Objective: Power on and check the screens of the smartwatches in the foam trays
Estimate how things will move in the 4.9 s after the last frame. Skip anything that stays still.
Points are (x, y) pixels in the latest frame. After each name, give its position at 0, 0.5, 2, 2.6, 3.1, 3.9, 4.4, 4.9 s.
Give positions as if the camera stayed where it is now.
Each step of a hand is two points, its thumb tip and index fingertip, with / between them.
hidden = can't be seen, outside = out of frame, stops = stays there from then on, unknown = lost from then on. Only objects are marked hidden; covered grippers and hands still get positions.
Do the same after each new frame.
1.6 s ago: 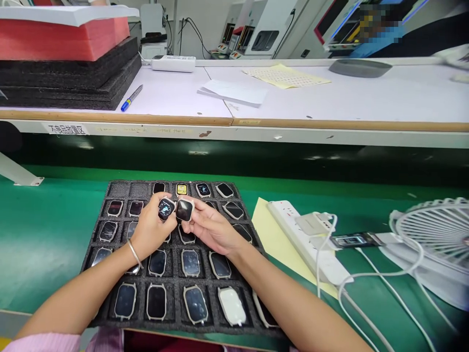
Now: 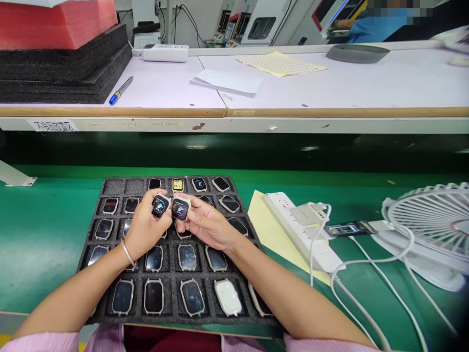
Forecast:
silver square smartwatch: (160, 205) (160, 206) (164, 202) (168, 204) (169, 206) stops
silver square smartwatch: (180, 208) (181, 209) (187, 199) (187, 203) stops
left hand: (169, 209)/(166, 194) (169, 210)/(166, 195) (173, 200)/(167, 191) (170, 207)/(168, 194) stops
right hand: (187, 212)/(174, 196) (188, 213)/(175, 197) (190, 199)/(181, 187) (185, 210)/(181, 194) stops

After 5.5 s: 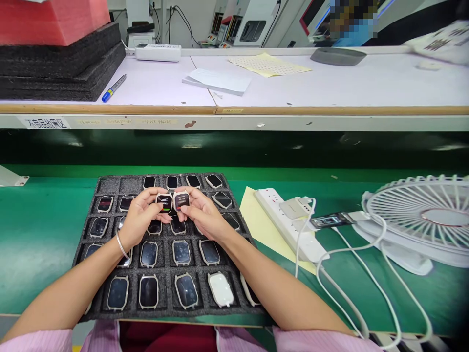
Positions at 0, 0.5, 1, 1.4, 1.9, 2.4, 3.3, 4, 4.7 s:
silver square smartwatch: (164, 202) (152, 227) hidden (131, 176) (154, 193) stops
silver square smartwatch: (182, 200) (190, 223) hidden (177, 182) (176, 192) (171, 193) stops
right hand: (179, 209)/(175, 191) (188, 251)/(184, 203) unknown

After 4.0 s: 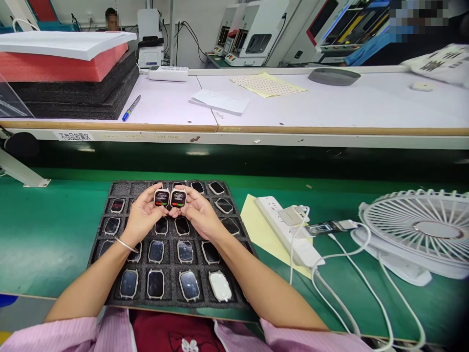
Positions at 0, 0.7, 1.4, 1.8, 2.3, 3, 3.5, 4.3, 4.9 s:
silver square smartwatch: (161, 198) (163, 198) (165, 202) (163, 196) (168, 65) hidden hidden (177, 113) (165, 197)
silver square smartwatch: (178, 198) (179, 198) (182, 200) (181, 192) (204, 80) outside (238, 2) (209, 114) (185, 188)
left hand: (168, 208)/(162, 185) (168, 207)/(162, 185) (165, 206)/(165, 188) (162, 195)/(165, 177) (181, 108)/(163, 45) (195, 50)/outside (196, 57)/outside (190, 137)/(171, 74) (174, 194)/(165, 173)
right hand: (176, 208)/(175, 188) (176, 207)/(175, 188) (175, 206)/(177, 191) (184, 188)/(178, 180) (221, 45)/(205, 46) (239, 31)/outside (229, 49)/outside (204, 135)/(201, 84) (186, 192)/(179, 176)

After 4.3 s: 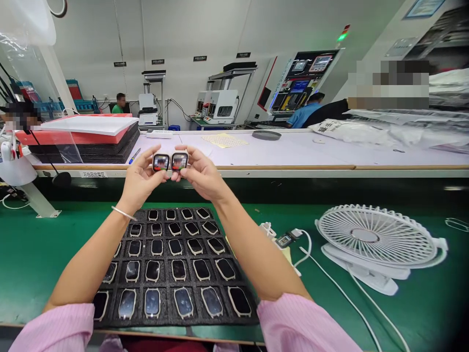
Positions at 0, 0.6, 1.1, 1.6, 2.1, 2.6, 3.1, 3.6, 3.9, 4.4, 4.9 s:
silver square smartwatch: (161, 162) (160, 208) (162, 210) (156, 213) (157, 216) (158, 217) (149, 211) (126, 216) stops
silver square smartwatch: (180, 161) (174, 206) (175, 209) (175, 212) (177, 213) (177, 216) (169, 216) (138, 215) stops
left hand: (171, 172)/(161, 145) (167, 210)/(161, 197) (166, 210)/(163, 199) (159, 213)/(155, 205) (154, 211)/(156, 207) (159, 213)/(157, 209) (154, 217)/(149, 203) (126, 221)/(126, 211) (137, 215)/(137, 208) (159, 212)/(158, 210) (160, 224)/(159, 218)
right hand: (178, 171)/(175, 149) (175, 209)/(170, 199) (174, 210)/(171, 201) (175, 213)/(174, 207) (175, 212)/(176, 207) (172, 214)/(174, 211) (167, 225)/(168, 206) (136, 221)/(136, 211) (150, 209)/(152, 205) (170, 210)/(172, 208) (166, 224)/(164, 219)

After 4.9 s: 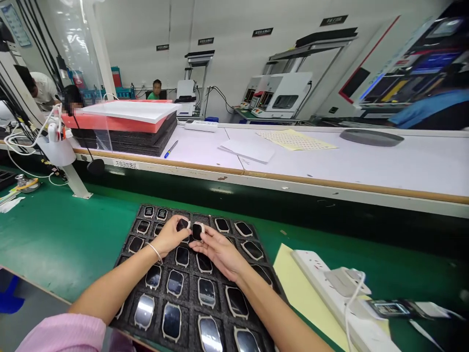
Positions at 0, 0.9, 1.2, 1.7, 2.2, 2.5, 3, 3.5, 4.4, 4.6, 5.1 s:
silver square smartwatch: (182, 225) (184, 228) (185, 229) (185, 229) (186, 229) (186, 229) (186, 229) (183, 226) (189, 225) (191, 226) (192, 229)
silver smartwatch with yellow watch face: (196, 231) (201, 234) (201, 234) (202, 235) (203, 235) (203, 235) (203, 235) (203, 234) (211, 229) stops
left hand: (189, 230)/(188, 222) (191, 233)/(190, 220) (191, 233)/(190, 221) (192, 234)/(190, 222) (193, 234)/(191, 221) (193, 234)/(191, 222) (193, 234)/(191, 222) (189, 232)/(189, 219) (192, 224)/(188, 212) (195, 227)/(192, 215) (196, 232)/(194, 222)
right hand: (198, 234)/(195, 226) (207, 240)/(198, 224) (207, 240)/(198, 225) (207, 241)/(198, 226) (208, 240)/(199, 226) (209, 241)/(199, 226) (209, 242)/(199, 226) (209, 240)/(200, 224) (212, 229)/(208, 220) (209, 233)/(207, 220) (207, 235)/(206, 223)

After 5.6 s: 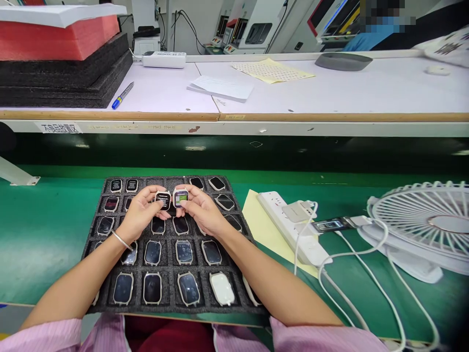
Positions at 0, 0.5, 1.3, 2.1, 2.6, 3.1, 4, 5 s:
silver square smartwatch: (163, 200) (165, 201) (166, 202) (165, 201) (180, 233) hidden (156, 194) (163, 194)
left hand: (169, 202)/(164, 191) (169, 202)/(165, 192) (168, 203)/(167, 194) (169, 203)/(166, 192) (198, 276)/(197, 208) unknown

